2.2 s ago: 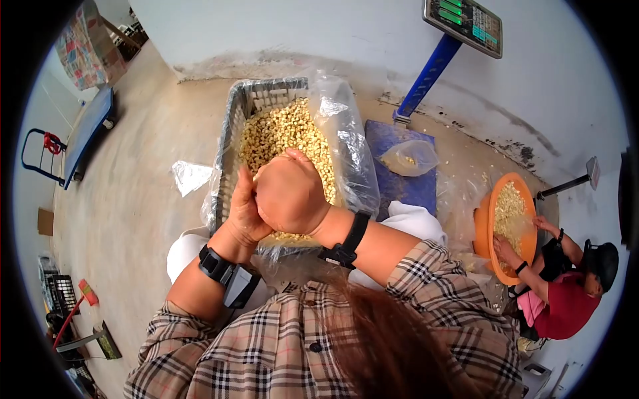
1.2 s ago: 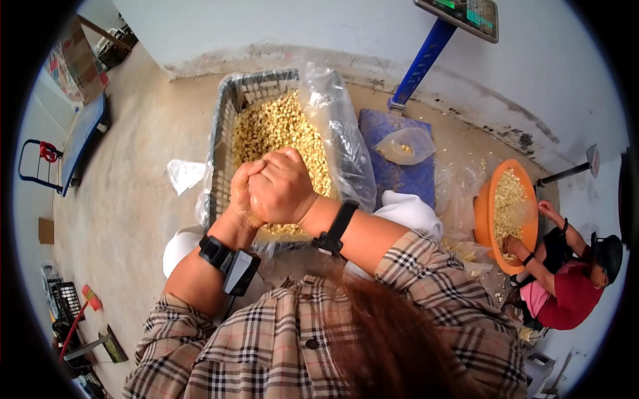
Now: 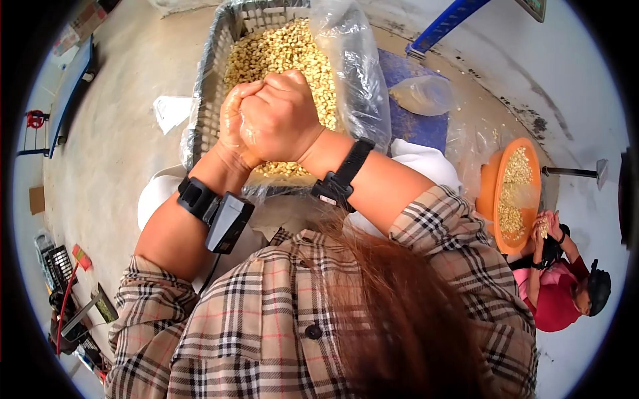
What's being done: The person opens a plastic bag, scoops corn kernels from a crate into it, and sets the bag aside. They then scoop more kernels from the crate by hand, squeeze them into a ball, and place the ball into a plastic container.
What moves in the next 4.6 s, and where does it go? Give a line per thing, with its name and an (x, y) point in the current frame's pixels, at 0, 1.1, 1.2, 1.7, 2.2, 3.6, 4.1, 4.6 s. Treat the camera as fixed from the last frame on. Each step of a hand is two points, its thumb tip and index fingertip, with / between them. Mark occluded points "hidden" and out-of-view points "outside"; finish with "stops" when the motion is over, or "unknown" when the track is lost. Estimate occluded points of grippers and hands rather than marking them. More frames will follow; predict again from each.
ball of yellow corn kernels: hidden (246, 84) (251, 83) (271, 76) (251, 87) hidden hidden hidden
left hand: (257, 81)/(267, 86) (212, 63)/(241, 54) (217, 62)/(243, 53) (274, 81)/(263, 45) (218, 59)/(254, 51) (245, 72)/(255, 81) (248, 71)/(254, 82) (249, 72)/(256, 86)
right hand: (248, 113)/(255, 113) (277, 51)/(262, 44) (287, 52)/(259, 55) (296, 51)/(257, 55) (250, 73)/(243, 61) (238, 115)/(238, 109) (232, 116)/(237, 113) (229, 118)/(238, 114)

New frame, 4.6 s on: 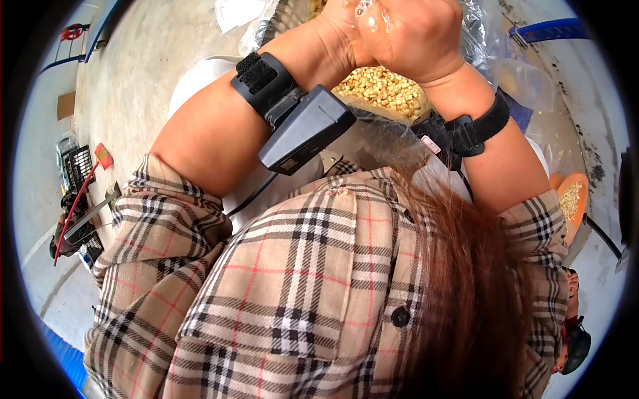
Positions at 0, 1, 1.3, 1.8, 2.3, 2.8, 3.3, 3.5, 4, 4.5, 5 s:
ball of yellow corn kernels: hidden (383, 13) (383, 12) outside outside outside outside outside (406, 12) (404, 9) (401, 7)
right hand: outside (369, 4)/outside (353, 12)/outside outside outside outside outside outside outside outside outside

